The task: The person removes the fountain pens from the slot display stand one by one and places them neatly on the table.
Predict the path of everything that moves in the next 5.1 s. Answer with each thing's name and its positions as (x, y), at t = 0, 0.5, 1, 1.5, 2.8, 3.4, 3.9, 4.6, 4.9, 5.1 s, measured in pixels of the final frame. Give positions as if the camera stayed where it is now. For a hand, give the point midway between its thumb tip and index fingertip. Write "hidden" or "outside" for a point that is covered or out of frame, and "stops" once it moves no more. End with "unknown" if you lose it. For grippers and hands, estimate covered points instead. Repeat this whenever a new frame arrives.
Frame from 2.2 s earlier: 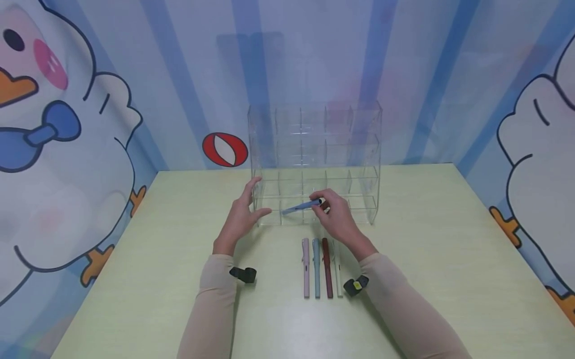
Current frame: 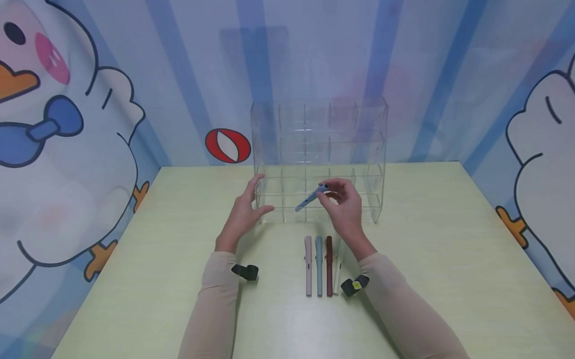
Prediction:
blue fountain pen: (311, 197) (322, 191) (328, 189) (344, 189) (358, 194) (361, 225) (358, 244) (358, 259) (357, 262) (355, 266)
right hand: (319, 187) (329, 180) (338, 175) (351, 169) (359, 170) (351, 197) (345, 216) (344, 232) stops

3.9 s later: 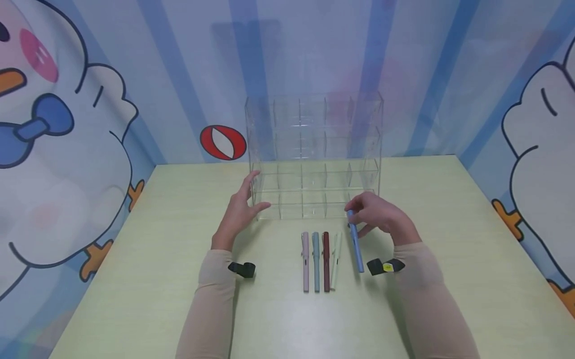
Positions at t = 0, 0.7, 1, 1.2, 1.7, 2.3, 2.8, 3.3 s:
blue fountain pen: (355, 240) (355, 255) (354, 257) (352, 261) (349, 261) stops
right hand: (342, 212) (340, 229) stops

